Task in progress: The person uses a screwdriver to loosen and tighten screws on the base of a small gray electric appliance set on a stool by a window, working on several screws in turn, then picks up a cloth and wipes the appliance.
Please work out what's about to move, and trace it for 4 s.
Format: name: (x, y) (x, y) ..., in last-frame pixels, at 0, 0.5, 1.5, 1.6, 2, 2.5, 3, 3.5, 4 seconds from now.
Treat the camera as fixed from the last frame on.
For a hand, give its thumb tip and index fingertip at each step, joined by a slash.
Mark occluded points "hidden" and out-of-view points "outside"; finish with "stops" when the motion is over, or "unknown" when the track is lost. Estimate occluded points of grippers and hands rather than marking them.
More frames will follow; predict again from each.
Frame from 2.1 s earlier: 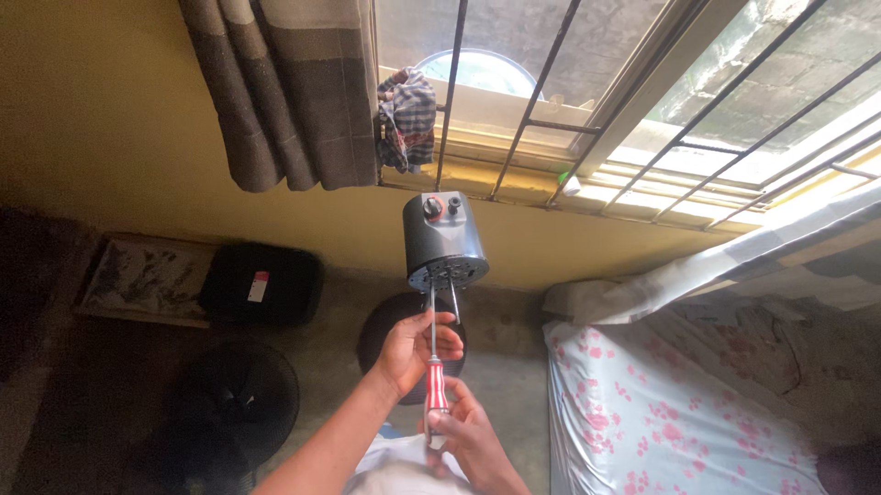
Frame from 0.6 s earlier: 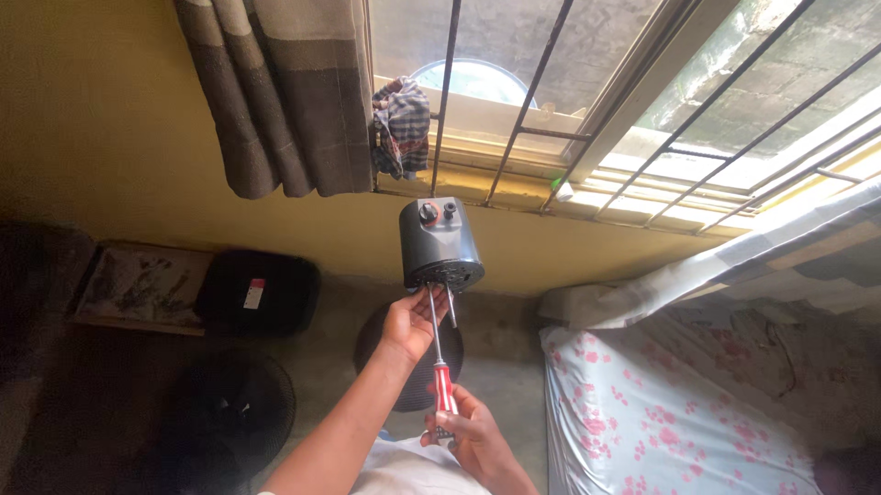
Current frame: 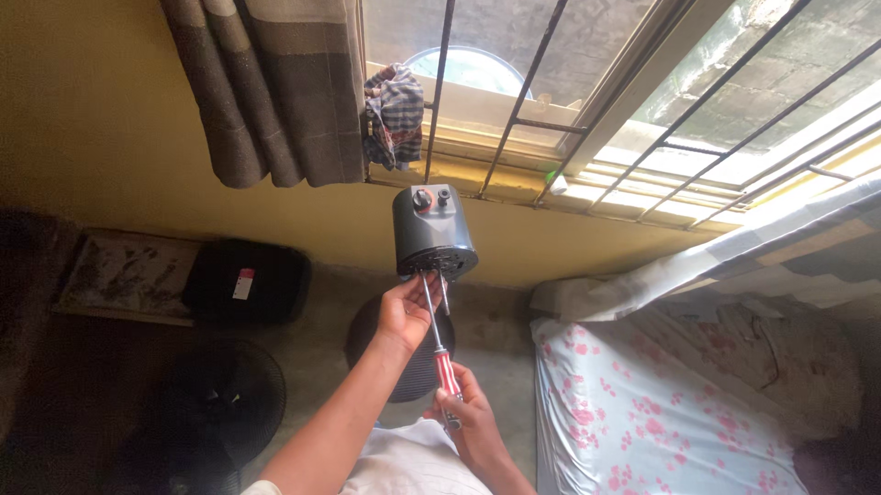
right hand: (441, 394)/(442, 365) (436, 394)/(443, 381) (447, 378)/(421, 366) (439, 371)/(428, 355) (441, 372)/(431, 363) (449, 372)/(422, 364) (436, 375)/(421, 364) (454, 388)/(433, 374) (452, 386)/(431, 371)

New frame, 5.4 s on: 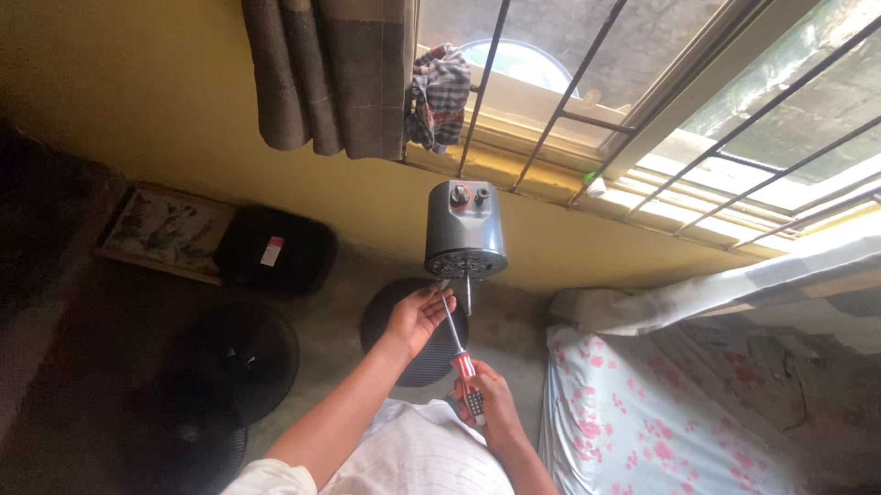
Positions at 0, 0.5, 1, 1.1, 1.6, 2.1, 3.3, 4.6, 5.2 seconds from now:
screwdriver with red and white handle: (464, 363) (459, 370) (459, 369) (459, 367) (439, 357) (429, 355) (433, 352) (442, 360) (453, 370)
left hand: (431, 287)/(439, 287) (438, 292)/(439, 290) (438, 293)/(441, 288) (438, 292)/(440, 286) (435, 295)/(444, 301) (429, 290)/(438, 302) (433, 297)/(442, 302) (429, 266)/(441, 264) (431, 277)/(435, 270)
right hand: (471, 378)/(456, 364) (465, 383)/(450, 369) (462, 382)/(450, 368) (463, 381)/(449, 368) (440, 358)/(435, 354) (440, 381)/(423, 373) (439, 380)/(428, 366) (429, 384)/(433, 357) (438, 402)/(441, 383)

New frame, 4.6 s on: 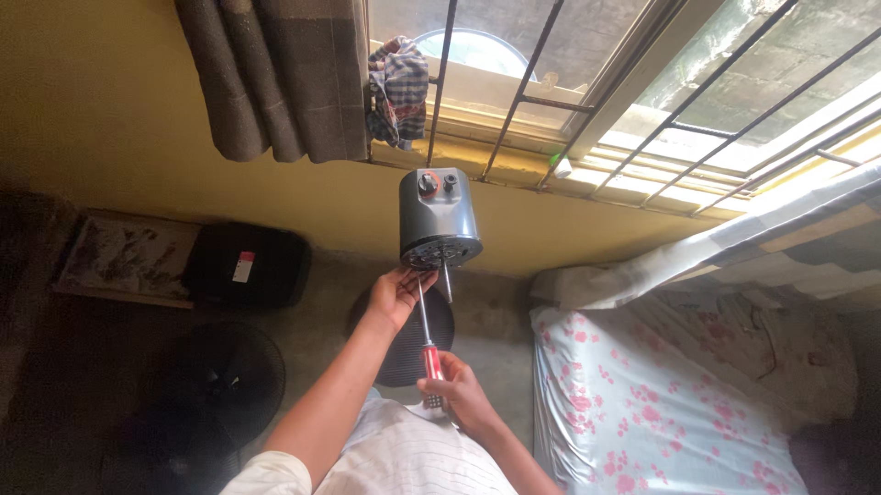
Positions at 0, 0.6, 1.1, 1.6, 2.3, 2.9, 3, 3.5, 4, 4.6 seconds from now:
screwdriver with red and white handle: (431, 356) (443, 364) (455, 363) (467, 362) (480, 354) (480, 350) (481, 350) (477, 348) (475, 346) (472, 341)
left hand: (408, 263)/(419, 261) (410, 275)/(414, 268) (416, 279)/(421, 276) (402, 288)/(408, 293) (443, 289)/(456, 264) (442, 272)/(458, 260) (444, 270)/(457, 260) (443, 267)/(454, 257) (438, 266)/(450, 257) (458, 284)/(467, 290)
right hand: (421, 381)/(422, 354) (432, 398)/(432, 379) (445, 394)/(443, 377) (454, 393)/(455, 376) (466, 376)/(467, 361) (469, 369)/(469, 357) (470, 370)/(469, 359) (466, 364)/(462, 353) (487, 354)/(464, 354) (483, 349)/(465, 342)

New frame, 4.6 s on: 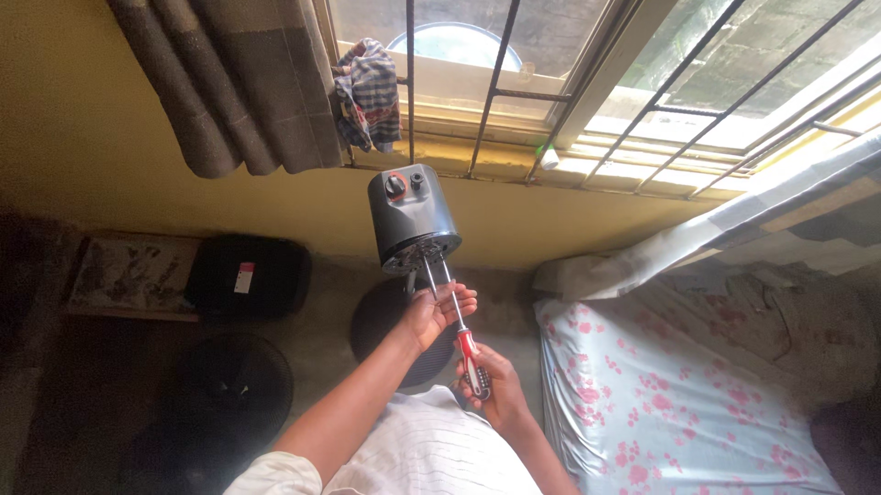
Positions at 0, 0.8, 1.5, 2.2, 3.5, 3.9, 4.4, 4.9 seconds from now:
left hand: (451, 285)/(460, 289) (431, 263)/(444, 257) (431, 260)/(444, 256) (445, 273)/(453, 274) (449, 274)/(455, 282) (452, 273)/(454, 281) (451, 279)/(456, 283) (437, 264)/(448, 257)
right hand: (476, 350)/(459, 344) (482, 354)/(470, 343) (483, 351)/(470, 338) (475, 349)/(468, 340) (476, 365)/(502, 341) (496, 362)/(496, 349) (507, 358)/(478, 349) (490, 363)/(481, 349)

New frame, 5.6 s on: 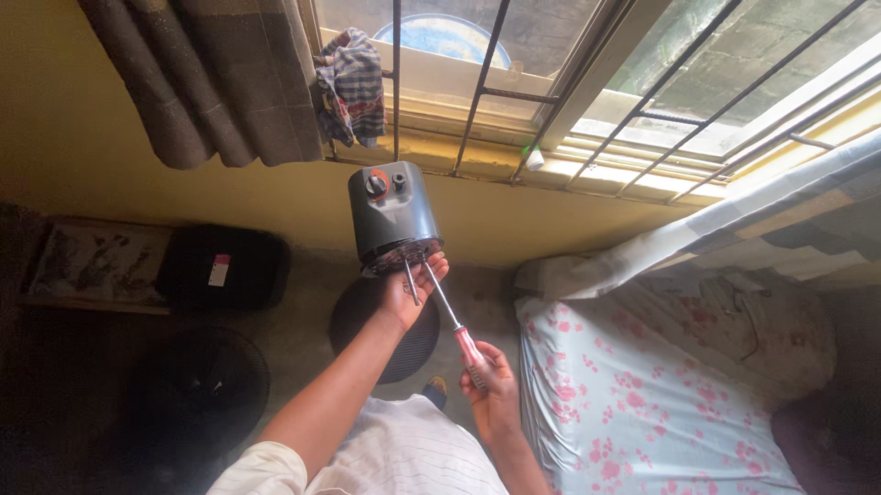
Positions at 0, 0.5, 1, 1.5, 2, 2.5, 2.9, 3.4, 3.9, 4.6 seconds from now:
screwdriver with red and white handle: (465, 341) (450, 345) (465, 335) (470, 344) (474, 346) (481, 346) (485, 333) (494, 331) (449, 236) (484, 268)
left hand: (419, 259)/(432, 248) (427, 258)/(436, 247) (424, 255)/(431, 245) (423, 265)/(429, 254) (424, 268)/(435, 258) (426, 300)/(441, 293) (415, 293)/(435, 282) (382, 299)/(391, 295) (408, 290)/(417, 292) (404, 280)/(418, 279)
right hand: (479, 356)/(477, 340) (475, 367)/(451, 347) (477, 367)/(479, 341) (471, 379)/(481, 354) (479, 383)/(487, 355) (505, 376)/(497, 352) (509, 362)/(498, 338) (465, 345)/(475, 341) (434, 256)/(446, 235) (460, 280)/(463, 271)

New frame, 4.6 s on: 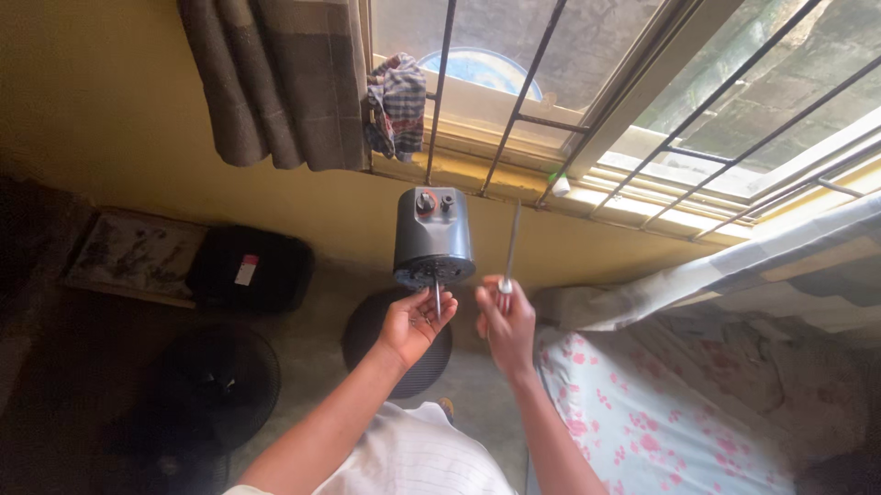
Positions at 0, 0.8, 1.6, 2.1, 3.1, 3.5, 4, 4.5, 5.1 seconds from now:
screwdriver with red and white handle: (505, 285) (470, 359) (467, 361) (468, 361) (469, 361) (464, 356) (475, 341) (473, 345) (484, 346)
left hand: (425, 291)/(439, 291) (429, 285)/(444, 282) (433, 284)/(448, 279) (427, 316)/(442, 292) (430, 322)/(450, 293) (435, 319)/(453, 291) (445, 288)/(457, 284) (458, 302)/(464, 294) (433, 312)/(455, 309)
right hand: (480, 294)/(485, 286) (464, 372)/(465, 351) (466, 366)/(457, 350) (466, 363)/(456, 348) (467, 362)/(457, 346) (470, 364)/(463, 344) (470, 358)/(479, 331) (493, 356)/(483, 343) (504, 370)/(501, 350)

